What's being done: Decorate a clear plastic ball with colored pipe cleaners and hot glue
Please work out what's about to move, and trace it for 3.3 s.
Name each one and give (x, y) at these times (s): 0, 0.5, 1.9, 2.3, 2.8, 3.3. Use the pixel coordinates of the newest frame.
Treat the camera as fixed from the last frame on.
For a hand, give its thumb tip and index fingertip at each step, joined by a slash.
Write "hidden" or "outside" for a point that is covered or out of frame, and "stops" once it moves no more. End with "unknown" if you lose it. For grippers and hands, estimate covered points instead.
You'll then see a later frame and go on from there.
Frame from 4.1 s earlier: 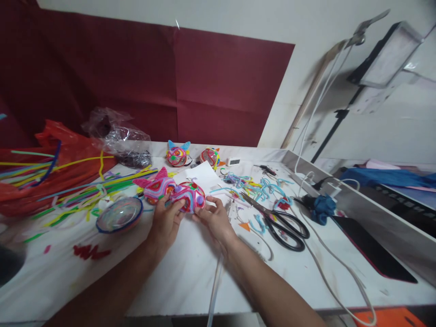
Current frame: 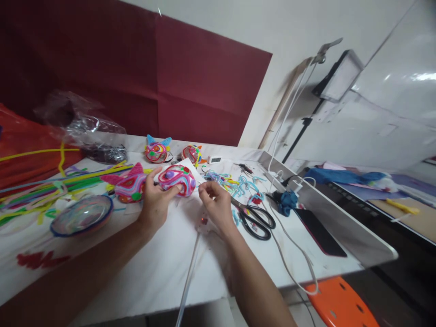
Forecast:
pink pipe-cleaner decorated ball: (177, 181) (174, 177) (176, 179) (178, 183) (182, 184) (184, 187)
large black-handled scissors: (249, 215) (249, 215) (255, 223) (229, 225) (228, 224) (224, 223)
right hand: (202, 191)/(198, 193) (222, 233)/(216, 225) (255, 229)/(251, 207) (232, 234)/(229, 215) (229, 233)/(227, 214) (224, 233)/(222, 214)

